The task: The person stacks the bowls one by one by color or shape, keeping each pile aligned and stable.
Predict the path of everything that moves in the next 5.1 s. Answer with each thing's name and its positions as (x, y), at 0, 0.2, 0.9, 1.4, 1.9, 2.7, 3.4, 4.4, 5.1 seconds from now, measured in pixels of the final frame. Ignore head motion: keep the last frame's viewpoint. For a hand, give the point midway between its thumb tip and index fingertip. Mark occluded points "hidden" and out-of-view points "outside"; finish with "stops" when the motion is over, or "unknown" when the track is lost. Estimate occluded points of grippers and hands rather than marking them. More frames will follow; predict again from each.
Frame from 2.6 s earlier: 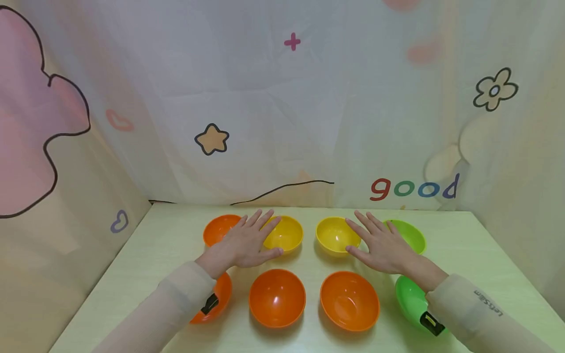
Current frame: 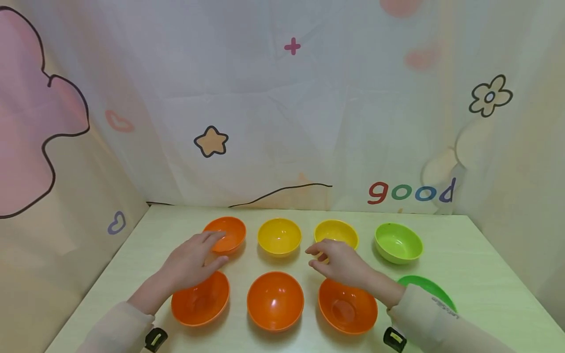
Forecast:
orange plastic bowl: (200, 298) (200, 298) (200, 298) (200, 298) (200, 298) (200, 297) (200, 297) (205, 289) (228, 278)
left hand: (233, 241) (226, 244) (211, 258) (207, 265) (206, 271) (204, 273) (202, 275) (208, 265) (228, 252)
right hand: (308, 255) (303, 257) (296, 260) (291, 264) (290, 267) (289, 270) stops

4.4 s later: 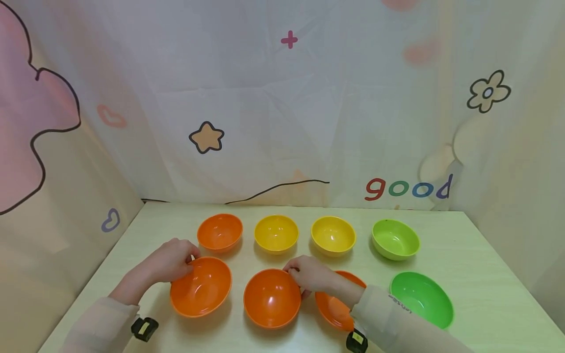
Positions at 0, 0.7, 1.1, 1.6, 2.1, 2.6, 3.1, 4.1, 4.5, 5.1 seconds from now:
orange plastic bowl: (201, 287) (224, 276) (238, 276) (253, 281) (262, 287) (267, 290) (271, 293) stops
left hand: (204, 263) (224, 250) (236, 250) (251, 253) (258, 258) (263, 261) (266, 265) stops

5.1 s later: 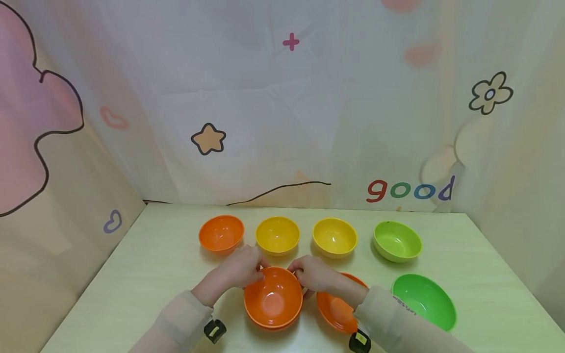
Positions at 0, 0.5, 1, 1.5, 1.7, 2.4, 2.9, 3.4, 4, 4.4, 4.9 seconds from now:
left hand: (270, 269) (270, 269) (271, 265) (265, 258) (261, 259) (256, 266) (257, 269) stops

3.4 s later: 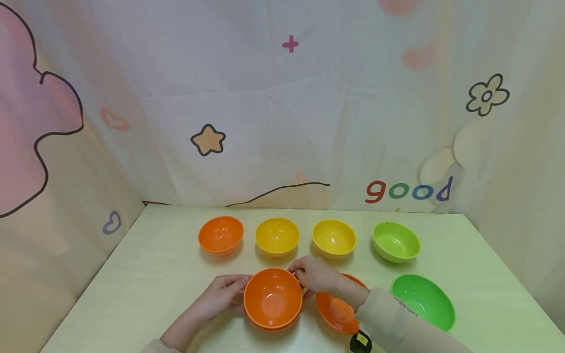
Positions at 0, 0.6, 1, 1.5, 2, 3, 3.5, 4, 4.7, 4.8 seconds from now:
right hand: (292, 271) (292, 271) (292, 270) (292, 262) (296, 258) (323, 258) (335, 262) (341, 267) (349, 273) (350, 274)

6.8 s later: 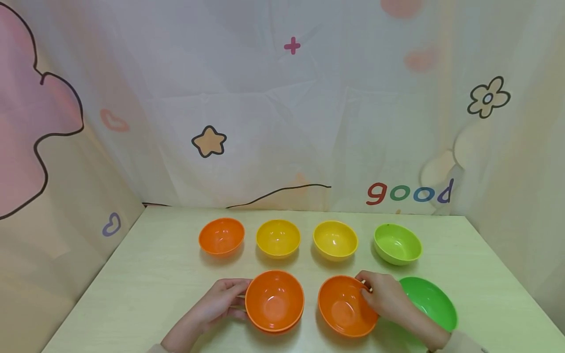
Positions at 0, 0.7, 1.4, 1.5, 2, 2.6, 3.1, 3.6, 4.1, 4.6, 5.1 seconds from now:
orange plastic bowl: (349, 306) (347, 297) (340, 281) (339, 279) (327, 272) (305, 273) (292, 278) (282, 283) (277, 291) (275, 294) (275, 295)
right hand: (355, 281) (352, 273) (346, 258) (345, 256) (335, 249) (315, 248) (302, 253) (293, 256) (288, 261) stops

